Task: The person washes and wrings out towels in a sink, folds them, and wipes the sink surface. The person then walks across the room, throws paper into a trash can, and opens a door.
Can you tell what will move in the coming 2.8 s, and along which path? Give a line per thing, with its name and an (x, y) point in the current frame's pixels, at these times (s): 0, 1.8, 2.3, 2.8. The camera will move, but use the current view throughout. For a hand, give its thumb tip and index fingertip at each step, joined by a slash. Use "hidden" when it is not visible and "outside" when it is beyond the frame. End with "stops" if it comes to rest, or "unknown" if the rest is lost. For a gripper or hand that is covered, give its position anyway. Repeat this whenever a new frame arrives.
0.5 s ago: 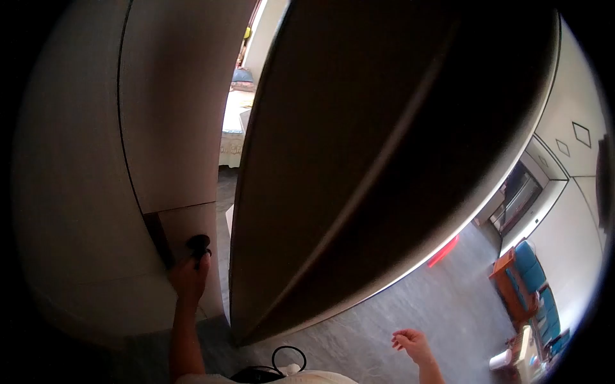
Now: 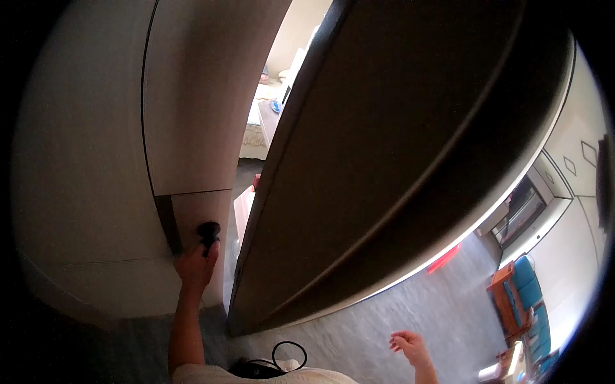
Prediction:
light wooden door with black handle: (149, 163) (158, 136) (157, 134) (163, 139)
left hand: (215, 246)/(205, 256) (212, 246)/(203, 251) (214, 244)/(205, 250) (217, 237)/(208, 243)

